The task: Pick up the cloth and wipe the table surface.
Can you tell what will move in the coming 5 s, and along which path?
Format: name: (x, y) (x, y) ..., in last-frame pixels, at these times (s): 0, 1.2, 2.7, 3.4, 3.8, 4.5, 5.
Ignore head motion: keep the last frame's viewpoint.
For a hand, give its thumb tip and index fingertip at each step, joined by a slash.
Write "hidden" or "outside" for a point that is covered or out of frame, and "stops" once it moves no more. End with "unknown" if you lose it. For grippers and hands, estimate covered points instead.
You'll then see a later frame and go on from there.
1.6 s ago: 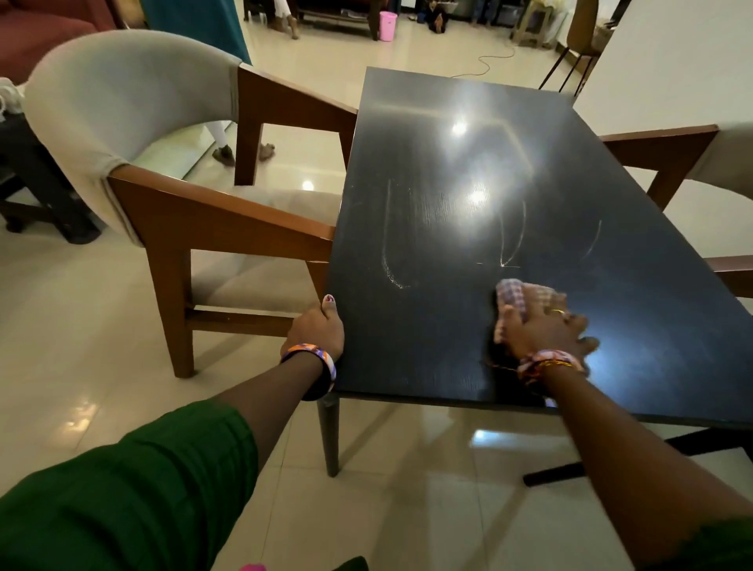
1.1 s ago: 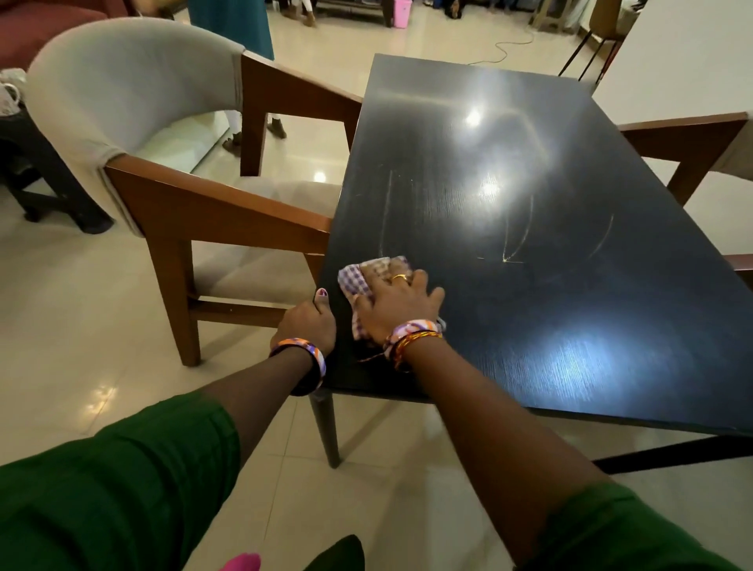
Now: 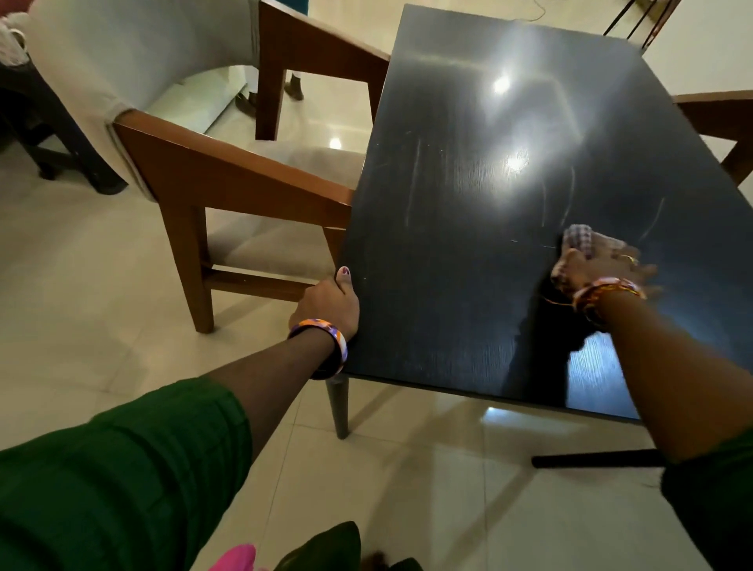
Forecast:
checkered cloth: (588, 250) (398, 228) (512, 151) (404, 104) (435, 121) (357, 234) (410, 230)
left hand: (342, 265)/(341, 294) (340, 267)/(337, 292) (366, 138)/(375, 172) (364, 143)/(373, 172) (357, 140)/(362, 161) (340, 267)/(338, 280) (333, 310)/(329, 319)
right hand: (550, 230)/(555, 237) (389, 232)/(416, 203) (505, 149)/(526, 146) (390, 106)/(400, 90) (425, 122)/(435, 108) (349, 258)/(332, 229) (399, 237)/(403, 209)

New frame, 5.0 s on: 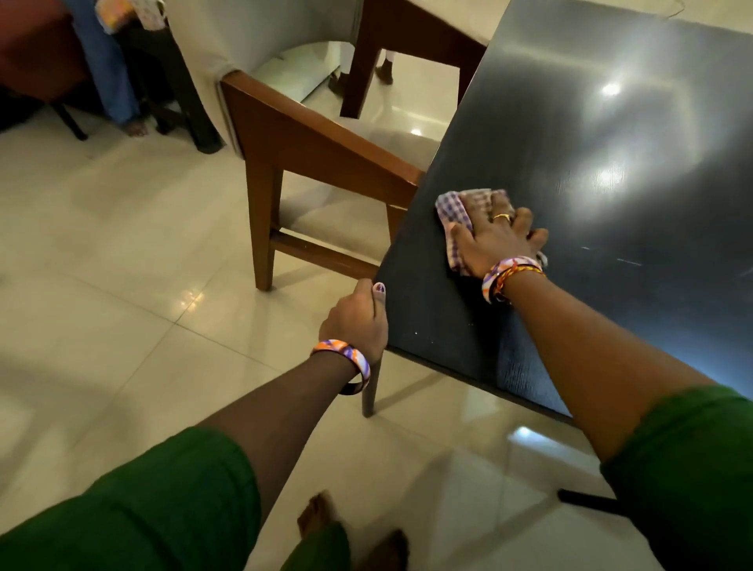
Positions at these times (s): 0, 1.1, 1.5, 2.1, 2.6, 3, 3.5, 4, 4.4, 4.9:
checkered cloth: (473, 218) (616, 417) (507, 361) (695, 423) outside outside outside (681, 322) (727, 260) (561, 223)
left hand: (380, 282)/(374, 291) (413, 372)/(390, 305) (426, 329)/(394, 328) (632, 354)/(610, 313) (653, 340)/(622, 302) (644, 339)/(620, 302) (638, 337)/(616, 297) (633, 337)/(620, 298) (494, 247)/(477, 216) (498, 246)/(482, 212)
right hand: (460, 223)/(469, 196) (557, 420)/(601, 366) (500, 399)/(512, 341) (675, 471)/(683, 410) outside outside outside (654, 336)/(668, 294) (701, 254)/(726, 239) (557, 233)/(562, 201)

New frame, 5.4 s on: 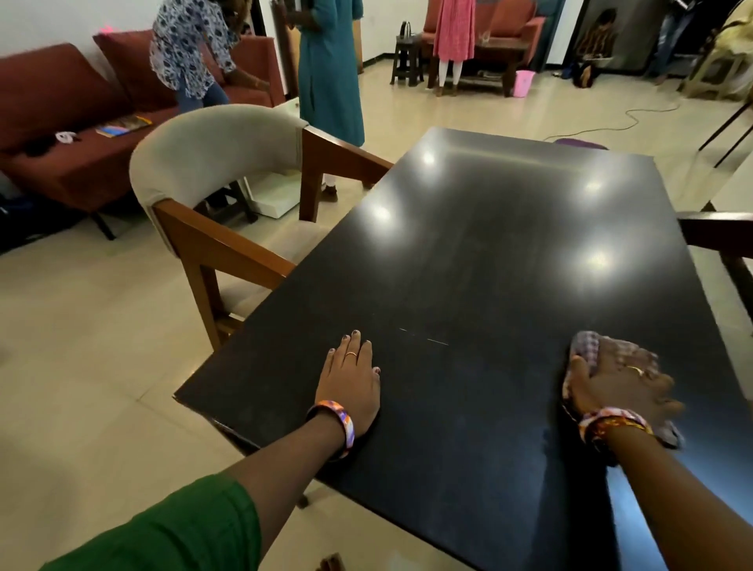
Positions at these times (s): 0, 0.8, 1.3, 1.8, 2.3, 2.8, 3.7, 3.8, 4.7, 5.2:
checkered cloth: (609, 363) (629, 367) (617, 316) (540, 305) (626, 308) (613, 235) (715, 402) (730, 455) outside outside
left hand: (375, 361)/(365, 330) (486, 377)/(467, 344) (486, 325)/(474, 299) (490, 295)/(472, 270) (501, 278)/(486, 255) (519, 245)/(506, 226) (550, 325)/(536, 299) (565, 363)/(549, 331) outside/(687, 562) outside
right hand: (581, 349)/(611, 337) (602, 371)/(616, 345) (608, 321)/(619, 300) (523, 313)/(528, 286) (589, 309)/(599, 297) (596, 232)/(609, 224) (684, 407)/(709, 384) (699, 456)/(723, 426) outside outside

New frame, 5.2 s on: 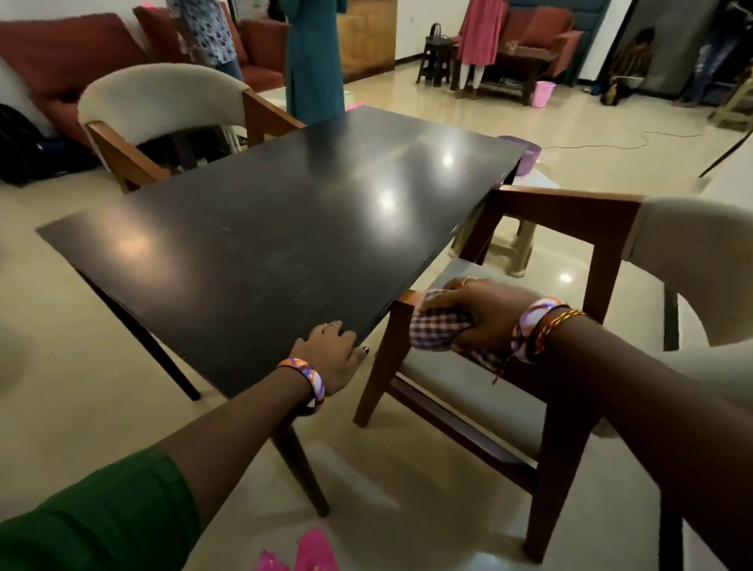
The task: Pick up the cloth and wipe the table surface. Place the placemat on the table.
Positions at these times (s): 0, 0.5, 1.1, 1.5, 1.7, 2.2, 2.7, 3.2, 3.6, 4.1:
checkered cloth: (441, 326) (614, 321) (641, 301) (652, 204) (622, 190) (602, 187) (574, 185) (561, 153) (532, 142) (509, 163)
left hand: (365, 348)/(352, 338) (617, 334)/(587, 345) (601, 341)/(595, 347) (637, 279)/(615, 295) (647, 244)/(623, 262) (630, 206)/(622, 209) (595, 166)/(602, 161) (573, 133)/(570, 138) (539, 144)/(539, 148) (528, 184)/(529, 199)
right hand: (445, 336)/(416, 301) (651, 328)/(609, 301) (678, 295)/(642, 285) (685, 203)/(652, 187) (656, 184)/(628, 174) (632, 173)/(613, 168) (587, 160)/(579, 167) (571, 137)/(564, 141) (541, 124)/(537, 129) (516, 151)/(512, 150)

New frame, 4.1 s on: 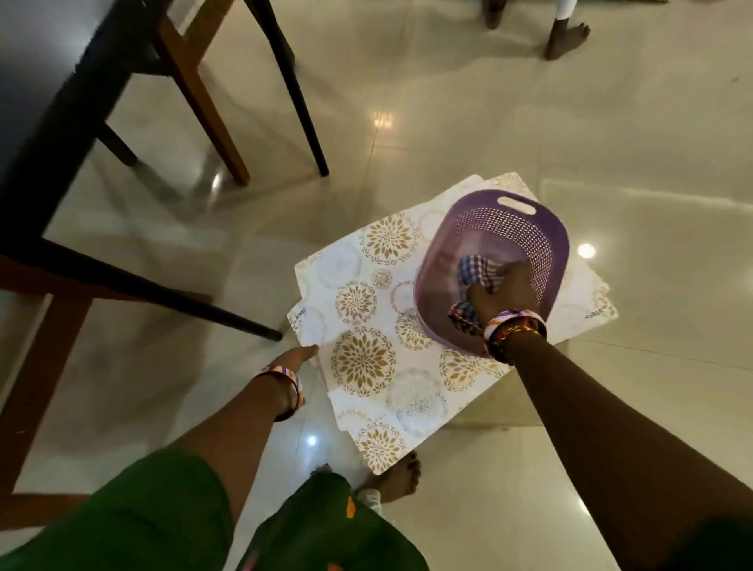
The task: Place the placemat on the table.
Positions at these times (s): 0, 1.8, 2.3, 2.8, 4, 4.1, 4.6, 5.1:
checkered cloth: (476, 288) (483, 343) (483, 343) (483, 343) hidden hidden hidden hidden
white floral placemat: (406, 318) outside (195, 499) (553, 270) outside outside outside outside
white floral placemat: (315, 341) outside (316, 517) (523, 347) outside outside outside outside
left hand: (317, 353)/(298, 368) outside unknown
right hand: (474, 282)/(501, 272) (261, 478)/(321, 398) unknown

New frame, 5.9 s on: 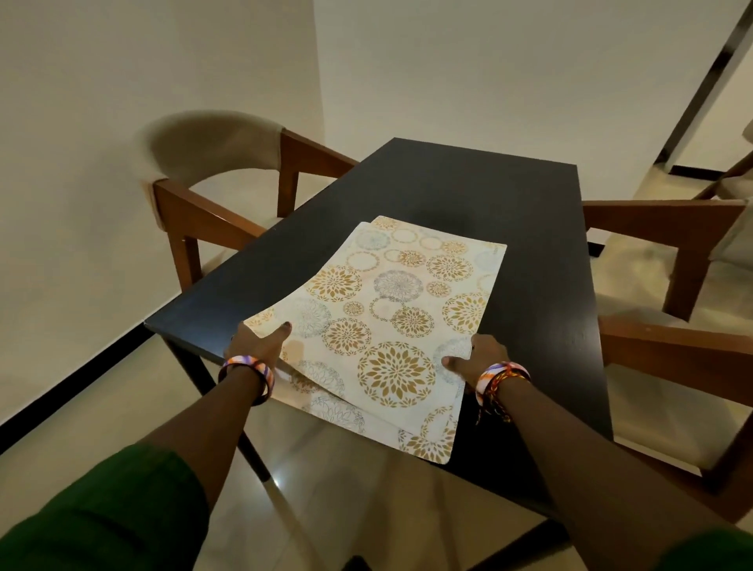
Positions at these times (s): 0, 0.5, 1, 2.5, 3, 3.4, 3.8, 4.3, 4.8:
white floral placemat: (386, 308) (376, 299) (491, 258) (512, 224) stops
white floral placemat: (341, 410) (308, 334) stops
left hand: (292, 319)/(268, 323) (264, 308)/(251, 292) (419, 285)/(375, 282) (500, 287)/(492, 263) (501, 286)/(501, 267) (502, 287)/(504, 269) (501, 287)/(503, 270) (501, 288)/(503, 271) (500, 290)/(498, 278)
right hand: (442, 357)/(470, 346) (428, 335)/(447, 345) (529, 305)/(568, 293) (536, 294)/(543, 282) (541, 293)/(550, 283) (544, 294)/(555, 283) (545, 293)/(556, 283) (546, 294)/(555, 282) (527, 297)/(526, 284)

